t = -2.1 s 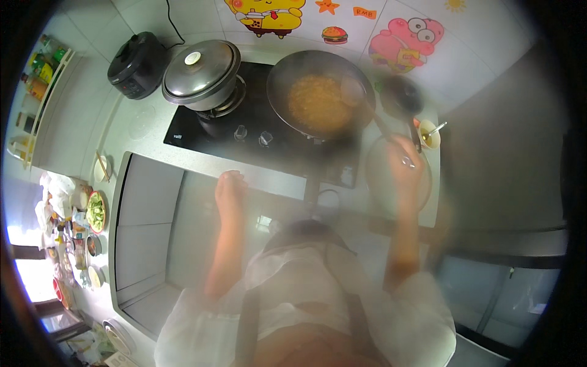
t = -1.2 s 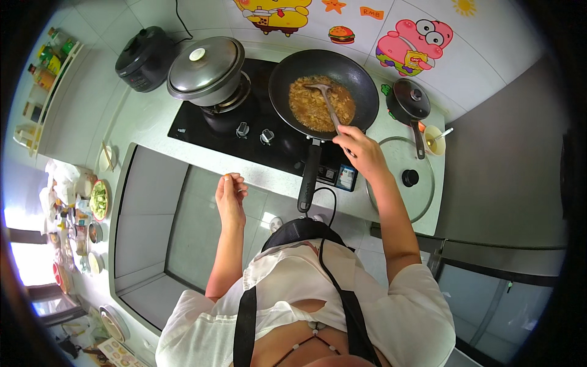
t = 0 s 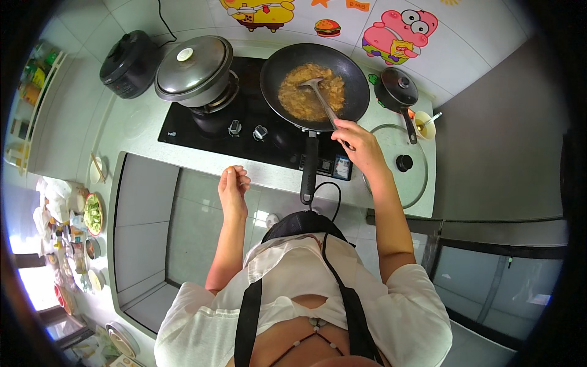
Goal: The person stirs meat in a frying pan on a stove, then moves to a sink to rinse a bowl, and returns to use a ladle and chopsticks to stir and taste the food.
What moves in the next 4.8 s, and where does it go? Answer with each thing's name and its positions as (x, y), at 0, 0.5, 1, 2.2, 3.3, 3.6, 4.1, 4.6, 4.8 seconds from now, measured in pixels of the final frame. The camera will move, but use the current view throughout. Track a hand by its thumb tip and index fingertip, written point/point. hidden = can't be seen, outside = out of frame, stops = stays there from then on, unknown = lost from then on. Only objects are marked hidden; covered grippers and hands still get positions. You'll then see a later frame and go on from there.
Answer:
metal spatula: (327, 108) (360, 105) (338, 100) (342, 124) (323, 136) (323, 136) hidden hidden hidden
left hand: (230, 168)/(240, 169) (230, 169)/(239, 169) (225, 176)/(235, 176) (231, 165)/(241, 166) (176, 234)/(183, 230) (148, 260)/(154, 255) (118, 277)/(121, 271) (94, 209)/(98, 205) (97, 192)/(101, 191)
right hand: (341, 139)/(340, 136) (370, 129)/(371, 124) (349, 126)/(348, 121) (353, 161)/(351, 155) (238, 175)/(238, 171) (155, 179)/(158, 183) (118, 186)/(122, 178) (105, 166)/(118, 151) (109, 169)/(115, 153)

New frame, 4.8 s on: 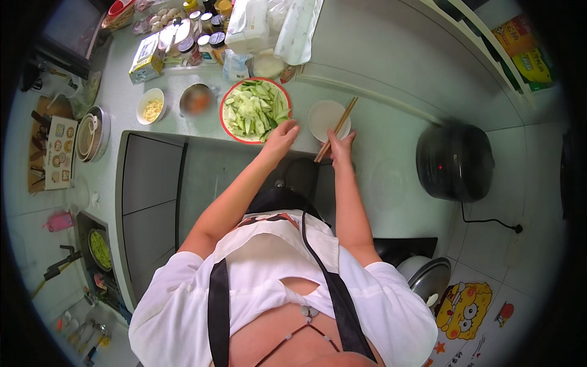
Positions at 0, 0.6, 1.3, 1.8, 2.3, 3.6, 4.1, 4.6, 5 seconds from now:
small white bowl: (329, 121) (299, 135) (125, 281) (104, 287) (79, 275) (80, 267) (82, 270) (101, 318) outside
pair of wooden chopsticks: (337, 129) (330, 126) (112, 264) (91, 256) (70, 242) hidden (78, 237) (91, 276) (155, 361)
left hand: (297, 126)/(296, 122) (260, 144)/(262, 135) (127, 299)/(124, 279) (111, 296)/(110, 285) (85, 282)/(84, 278) (85, 273)/(86, 270) (87, 276)/(89, 274) (109, 324)/(110, 320) outside
right hand: (330, 130)/(350, 130) (326, 143)/(327, 137) (128, 264)/(125, 257) (98, 257)/(100, 252) (72, 240)/(72, 238) (70, 239)/(70, 237) (66, 239)/(66, 238) (98, 274)/(101, 273) (159, 356)/(160, 353)

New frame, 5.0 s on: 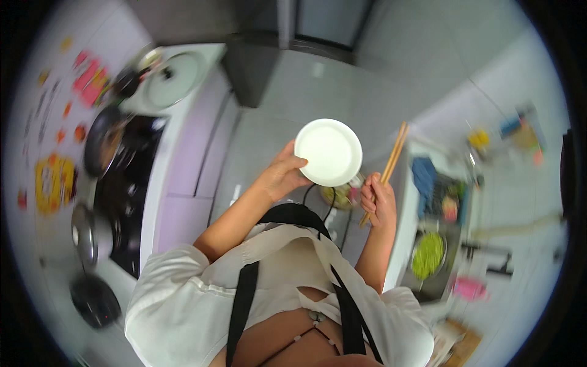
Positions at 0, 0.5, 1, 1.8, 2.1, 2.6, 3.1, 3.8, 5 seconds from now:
small white bowl: (328, 152) (134, 153) (102, 165) (97, 161) (101, 175) (134, 246) (136, 267) (136, 270) (123, 272)
pair of wooden chopsticks: (387, 172) (183, 106) (151, 76) (140, 80) (125, 88) (112, 207) (123, 240) (122, 272) (121, 267)
left hand: (306, 162)/(311, 138) (133, 171)/(130, 162) (100, 168)/(96, 176) (102, 157)/(89, 169) (100, 185)/(103, 185) (142, 255)/(142, 253) (144, 272)/(144, 272) (146, 280)/(147, 281) (141, 257)/(139, 254)
right hand: (377, 175)/(370, 183) (188, 111)/(191, 120) (155, 82)/(158, 89) (147, 90)/(148, 94) (135, 100)/(135, 98) (129, 197)/(121, 195) (137, 228)/(127, 227) (128, 260)/(125, 262) (139, 115)/(130, 104)

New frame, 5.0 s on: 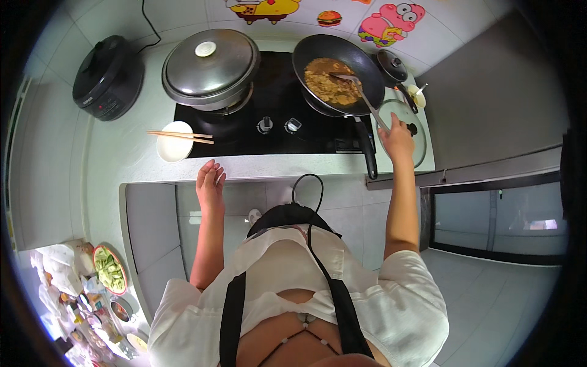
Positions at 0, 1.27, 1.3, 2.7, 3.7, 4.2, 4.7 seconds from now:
metal spatula: (366, 102) (372, 82) (369, 81) (366, 96) (373, 82) (365, 96) (400, 114)
left hand: (212, 170)/(213, 162) (290, 179)/(288, 173) (290, 179)/(288, 173) (289, 157)/(288, 151) (284, 165)/(282, 158) stops
right hand: (383, 131)/(393, 115) (392, 101)/(390, 91) (389, 100)/(388, 91) (390, 118)/(387, 107) (388, 102)/(386, 95) (385, 115)/(381, 106) (427, 129)/(423, 121)

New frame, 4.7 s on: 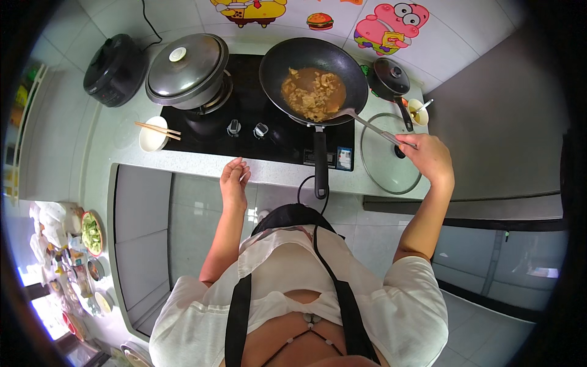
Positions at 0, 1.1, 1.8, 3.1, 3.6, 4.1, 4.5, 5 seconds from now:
metal spatula: (371, 127) (341, 113) (325, 98) (352, 111) (356, 103) (331, 100) (360, 99) (361, 116)
right hand: (405, 147)/(403, 138) (370, 136)/(368, 122) (347, 119)/(350, 110) (371, 137)/(372, 128) (371, 129)/(371, 121) (349, 121)/(349, 113) (373, 126)/(377, 118) (381, 142)/(385, 132)

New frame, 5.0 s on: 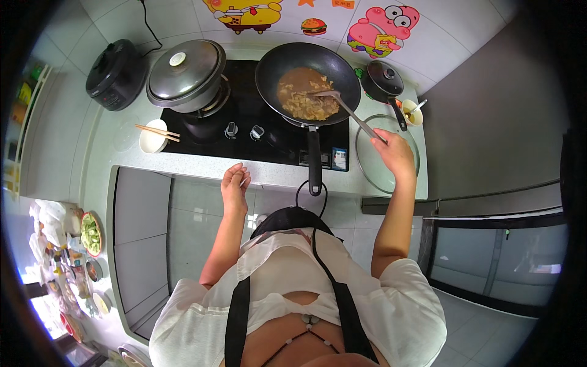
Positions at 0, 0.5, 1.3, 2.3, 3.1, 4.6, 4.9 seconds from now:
metal spatula: (354, 116) (344, 93) (368, 118) (342, 105) (352, 103) (333, 102) (344, 115)
right hand: (374, 140)/(378, 131) (353, 111)/(356, 104) (394, 143)/(398, 132) (358, 128)/(359, 122) (368, 130)/(368, 121) (349, 123)/(350, 116) (359, 141)/(361, 133)

